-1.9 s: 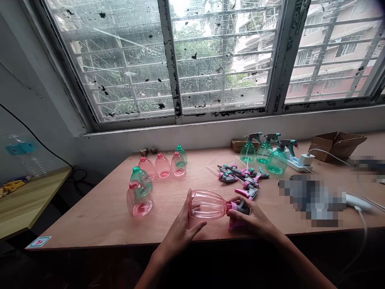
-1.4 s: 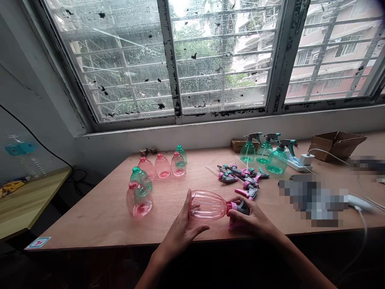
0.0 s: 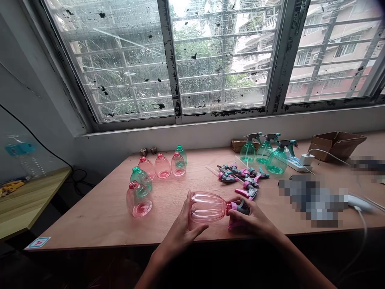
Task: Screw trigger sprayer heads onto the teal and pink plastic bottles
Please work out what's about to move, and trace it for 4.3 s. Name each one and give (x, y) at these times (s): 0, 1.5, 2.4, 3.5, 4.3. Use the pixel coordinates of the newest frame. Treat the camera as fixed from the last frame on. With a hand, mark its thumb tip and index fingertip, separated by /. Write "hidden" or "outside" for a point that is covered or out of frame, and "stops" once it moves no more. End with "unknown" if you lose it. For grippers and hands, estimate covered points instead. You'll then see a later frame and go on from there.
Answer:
left hand: (206, 226)/(190, 191) (204, 222)/(191, 191) (203, 220)/(192, 190) stops

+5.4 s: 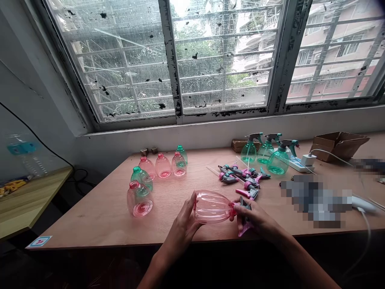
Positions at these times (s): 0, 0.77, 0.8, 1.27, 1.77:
left hand: (204, 221)/(195, 192) (205, 224)/(195, 192) (205, 224)/(195, 192) (207, 231)/(196, 194) (206, 229)/(194, 196)

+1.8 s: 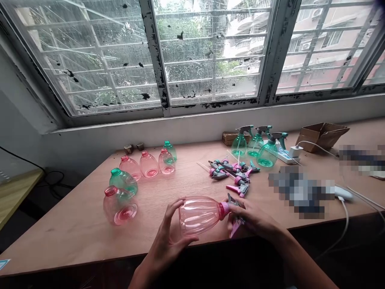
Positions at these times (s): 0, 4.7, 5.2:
pink plastic bottle: (200, 214) (251, 159) (251, 159)
pink and gray trigger sprayer head: (235, 212) (256, 139) (256, 139)
pink plastic bottle: (120, 207) (120, 207) (150, 202)
left hand: (194, 236)/(181, 202) (132, 208)/(86, 202) (158, 213)/(140, 192)
right hand: (226, 206)/(222, 205) (250, 193)/(251, 187) (236, 191)/(239, 184)

